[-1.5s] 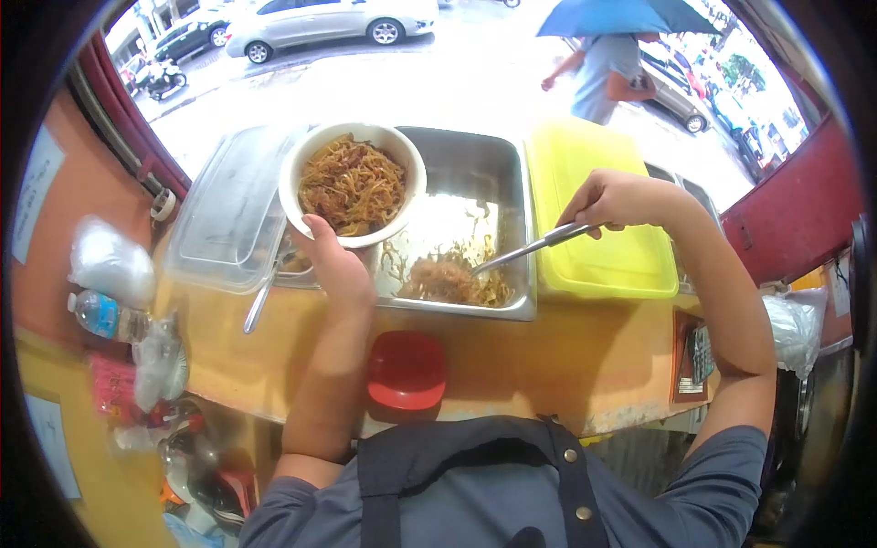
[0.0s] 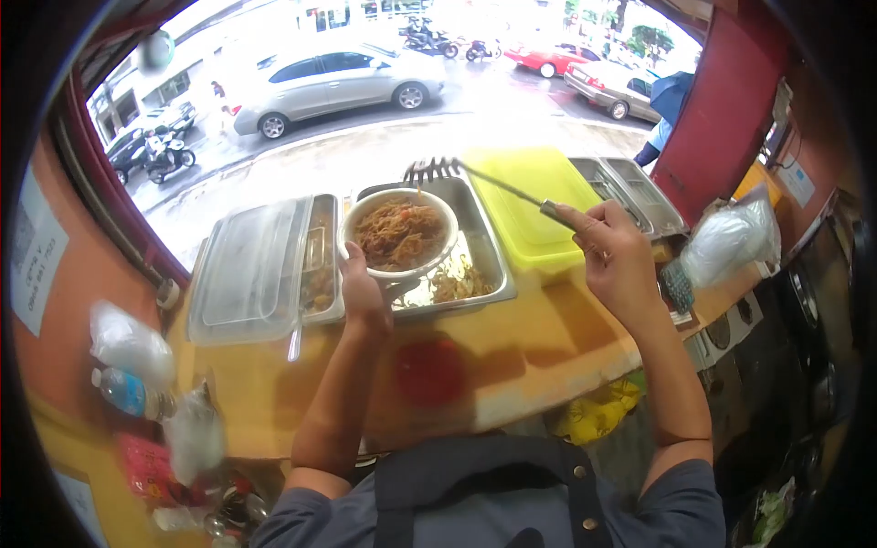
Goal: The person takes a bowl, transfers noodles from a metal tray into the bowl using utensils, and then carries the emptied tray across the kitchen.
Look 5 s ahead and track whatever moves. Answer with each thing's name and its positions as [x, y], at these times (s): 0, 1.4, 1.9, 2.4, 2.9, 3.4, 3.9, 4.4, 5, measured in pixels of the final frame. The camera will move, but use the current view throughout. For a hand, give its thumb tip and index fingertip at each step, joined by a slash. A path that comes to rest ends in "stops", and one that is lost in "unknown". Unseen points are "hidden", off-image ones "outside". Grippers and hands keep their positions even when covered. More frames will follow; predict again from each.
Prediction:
white noodle bowl: [399, 234] [664, 363] [612, 346] [628, 347] stops
deep metal tray: [463, 253] [463, 253] [463, 253] [463, 253] [450, 265] [476, 283] [522, 300] [548, 326] [510, 352]
metal pasta server: [504, 189] [484, 281] [484, 281] [461, 275] [489, 266] [474, 299] [611, 227] [608, 349] [567, 424]
left hand: [346, 243]/[376, 232] [654, 339]/[647, 340] [577, 334]/[563, 330] [383, 306]/[404, 318] [396, 325]/[402, 326] [401, 403]/[398, 386] [445, 425]/[429, 401] [481, 445]/[468, 427] [442, 454]/[437, 446]
right hand: [586, 242]/[562, 207] [687, 395]/[669, 391] [648, 359]/[652, 348] [496, 290]/[498, 283] [537, 294]/[537, 290] [559, 325]/[542, 302] [678, 254]/[662, 236] [662, 366]/[657, 351] [626, 430]/[622, 429]

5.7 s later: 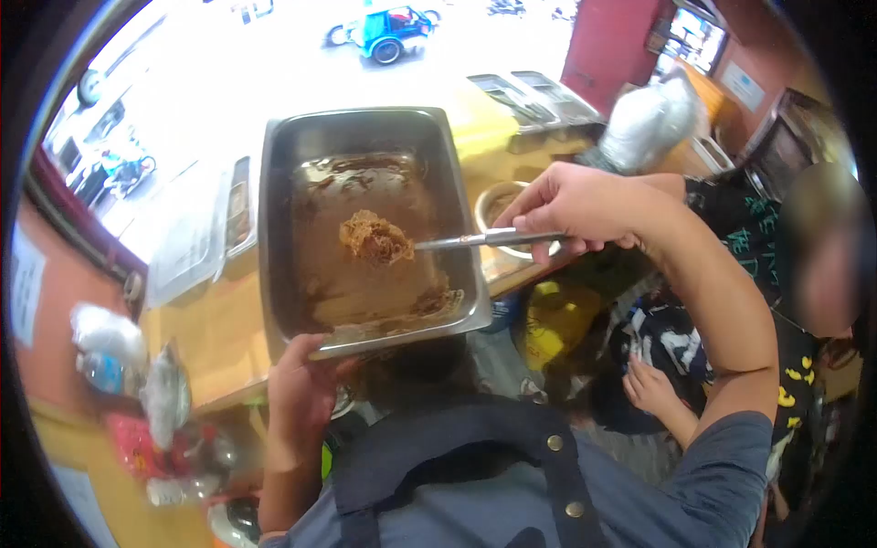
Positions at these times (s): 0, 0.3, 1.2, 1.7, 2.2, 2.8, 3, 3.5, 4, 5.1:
deep metal tray: [370, 230] [408, 198] [463, 84] [471, 82] [508, 87] [510, 87] [512, 84] [511, 84] [514, 84] [526, 87]
metal pasta server: [459, 242] [533, 207] [580, 215] [595, 179] [561, 142] [622, 71] [610, 90] [574, 67] hidden hidden
left hand: [316, 336]/[327, 329] [331, 304]/[341, 295] [412, 172]/[377, 123] [419, 163]/[385, 123] [446, 167]/[409, 120] [438, 169]/[406, 124] [439, 165]/[408, 123] [440, 159]/[412, 129] [441, 156]/[425, 133] [451, 155]/[442, 135]
right hand: [527, 226]/[509, 228] [594, 199]/[573, 199] [616, 242]/[607, 231] [642, 237]/[631, 214] [606, 190]/[586, 163] [655, 132]/[646, 100] [621, 143]/[618, 108] [593, 123]/[591, 95] [591, 128]/[580, 99] [595, 167]/[566, 145]

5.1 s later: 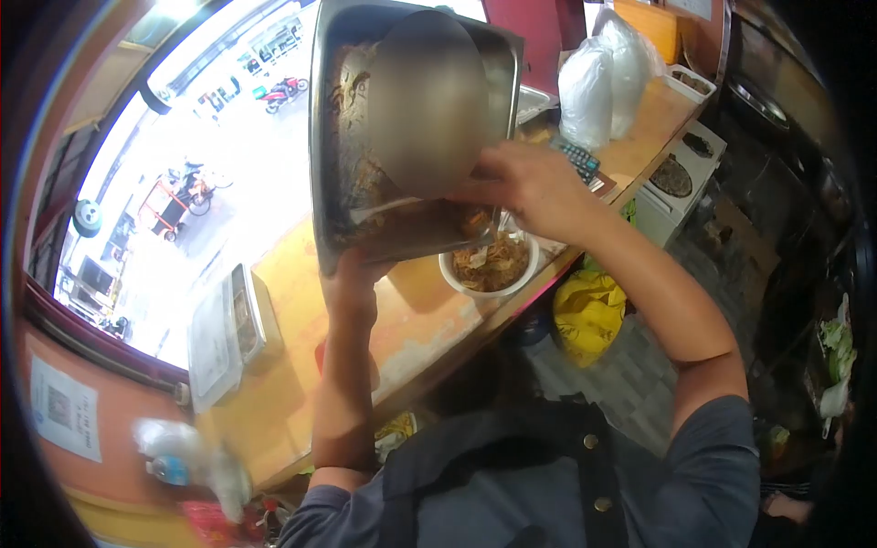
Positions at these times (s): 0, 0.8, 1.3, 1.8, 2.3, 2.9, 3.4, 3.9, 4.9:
deep metal tray: [411, 137] [406, 134] [393, 137] [409, 146] [412, 139] [414, 139] [414, 132] [424, 126] [413, 121]
metal pasta server: hidden hidden [498, 171] [480, 166] [482, 211] [496, 198] [514, 205] [507, 200] [552, 198]
left hand: [361, 246]/[356, 222] [356, 252]/[347, 227] [345, 258]/[338, 233] [352, 269]/[319, 230] [353, 251]/[340, 225] [354, 255]/[328, 224] [349, 247]/[337, 223] [356, 246]/[344, 222] [368, 236]/[352, 216]
right hand: [511, 195]/[459, 192] [524, 175]/[488, 166] [569, 188]/[530, 167] [544, 207]/[517, 173] [551, 248]/[529, 211] [572, 247]/[548, 205] [610, 270]/[575, 220] [584, 249]/[548, 202] [633, 258]/[607, 226]

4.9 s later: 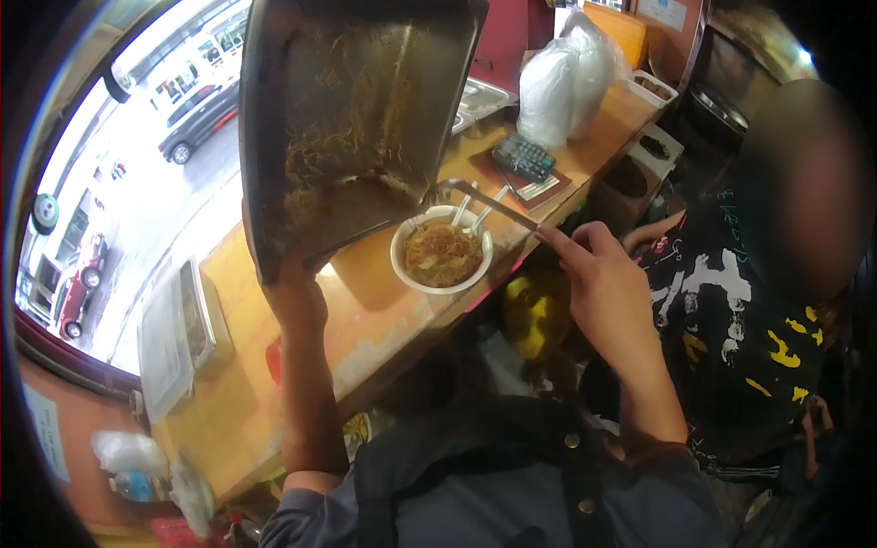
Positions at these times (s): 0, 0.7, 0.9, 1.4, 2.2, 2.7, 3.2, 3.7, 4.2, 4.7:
deep metal tray: [356, 123] [365, 115] [370, 108] [354, 108] [270, 194] [240, 276] [257, 287] [285, 337] [384, 325] [404, 301]
metal pasta server: [496, 207] [479, 215] [500, 194] [501, 206] [440, 132] [302, 157] [207, 247] [271, 358] [375, 337] [387, 297]
left hand: [307, 243]/[292, 223] [320, 217]/[292, 190] [325, 214]/[289, 184] [330, 211]/[308, 189] [257, 305]/[265, 290] [225, 399]/[238, 383] [224, 407]/[235, 401] [227, 468]/[242, 467] [296, 400]/[305, 396] [262, 386]/[278, 371]
right hand: [578, 269]/[552, 237] [558, 250]/[534, 225] [574, 236]/[551, 209] [578, 246]/[553, 213] [540, 211]/[517, 167] [406, 242]/[346, 194] [211, 246]/[201, 238] [355, 217]/[362, 213] [492, 330]/[477, 332] [473, 340]/[457, 332]

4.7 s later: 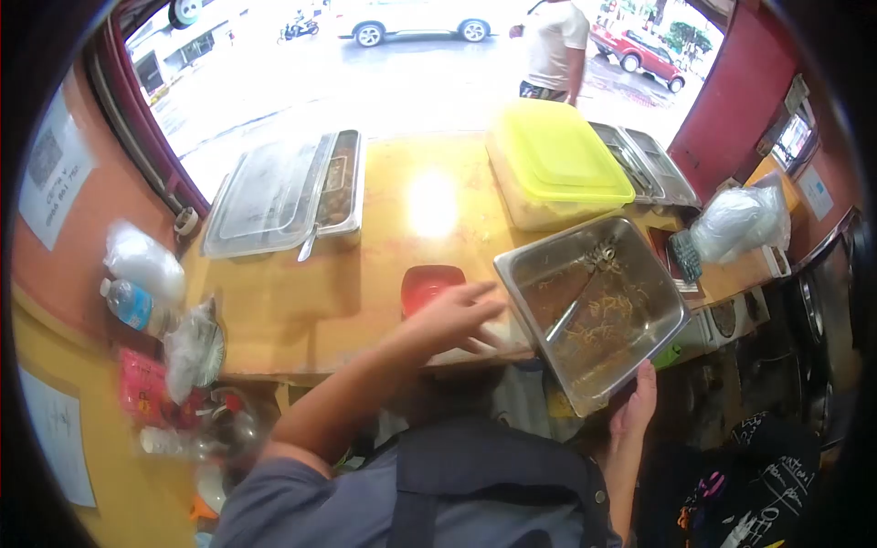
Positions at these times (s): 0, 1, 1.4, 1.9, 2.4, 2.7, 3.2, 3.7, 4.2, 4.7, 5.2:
deep metal tray: [592, 308] [592, 293] [592, 293] [603, 305] [593, 284] [654, 319] [712, 352] [718, 453] outside outside outside
clear plastic lid: [269, 195] [272, 179] [381, 98] [635, 309] [652, 304] [702, 343] [720, 357] [720, 453] outside outside outside
left hand: [504, 304]/[498, 299] [226, 205]/[238, 204] [372, 231]/[360, 199] [530, 279]/[544, 265] [560, 242]/[552, 248] [677, 325]/[665, 321] [728, 368]/[725, 361] [744, 413]/[746, 407] outside outside unknown
right hand: [648, 363]/[637, 351] [662, 359]/[645, 359] [704, 341]/[688, 337] [706, 302]/[678, 294] [679, 312]/[667, 316] [708, 367]/[695, 372] [714, 395]/[709, 398] [701, 492]/[691, 494] outside outside outside

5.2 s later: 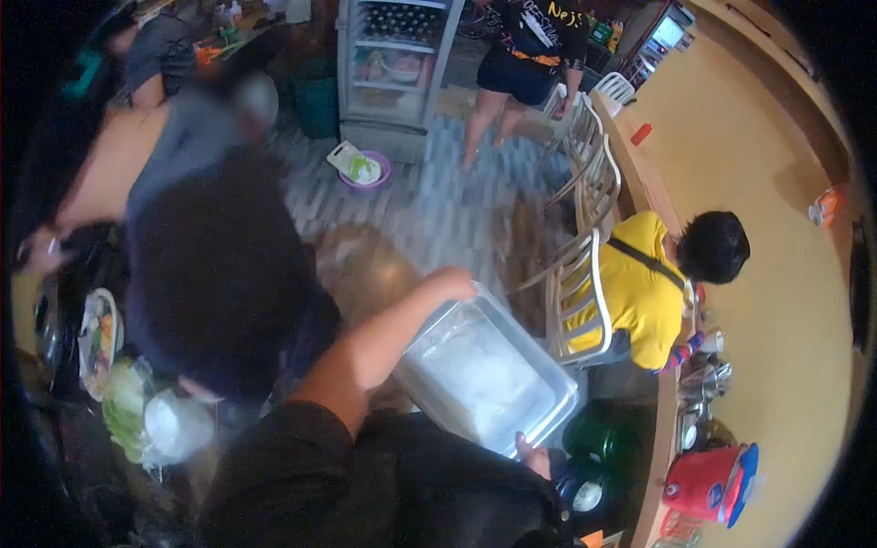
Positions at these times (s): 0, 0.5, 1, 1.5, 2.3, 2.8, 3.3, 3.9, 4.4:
deep metal tray: [486, 370] [498, 275] [476, 195] [445, 176] [442, 209] [395, 199] hidden hidden hidden
clear plastic lid: [486, 370] [503, 259] [472, 172] [437, 151] [423, 187] [387, 184] hidden hidden hidden
purple basin with cutting board and green plate: [363, 169] [363, 169] [363, 169] [363, 169] [358, 174] [341, 162] [356, 166] stops
left hand: [475, 296]/[462, 291] [401, 218]/[389, 218] [335, 252]/[333, 253] [345, 188]/[346, 193] [352, 204]/[350, 201] [327, 187]/[324, 190] [352, 186]/[350, 188] [356, 214]/[346, 217] [386, 265]/[381, 283]
right hand: [516, 435]/[517, 442] [536, 295]/[536, 308] [503, 180]/[504, 190] [463, 150]/[466, 157] [442, 177]/[444, 179] [394, 187]/[396, 193] [390, 191]/[392, 197] [397, 178]/[402, 184] [362, 146]/[361, 150]

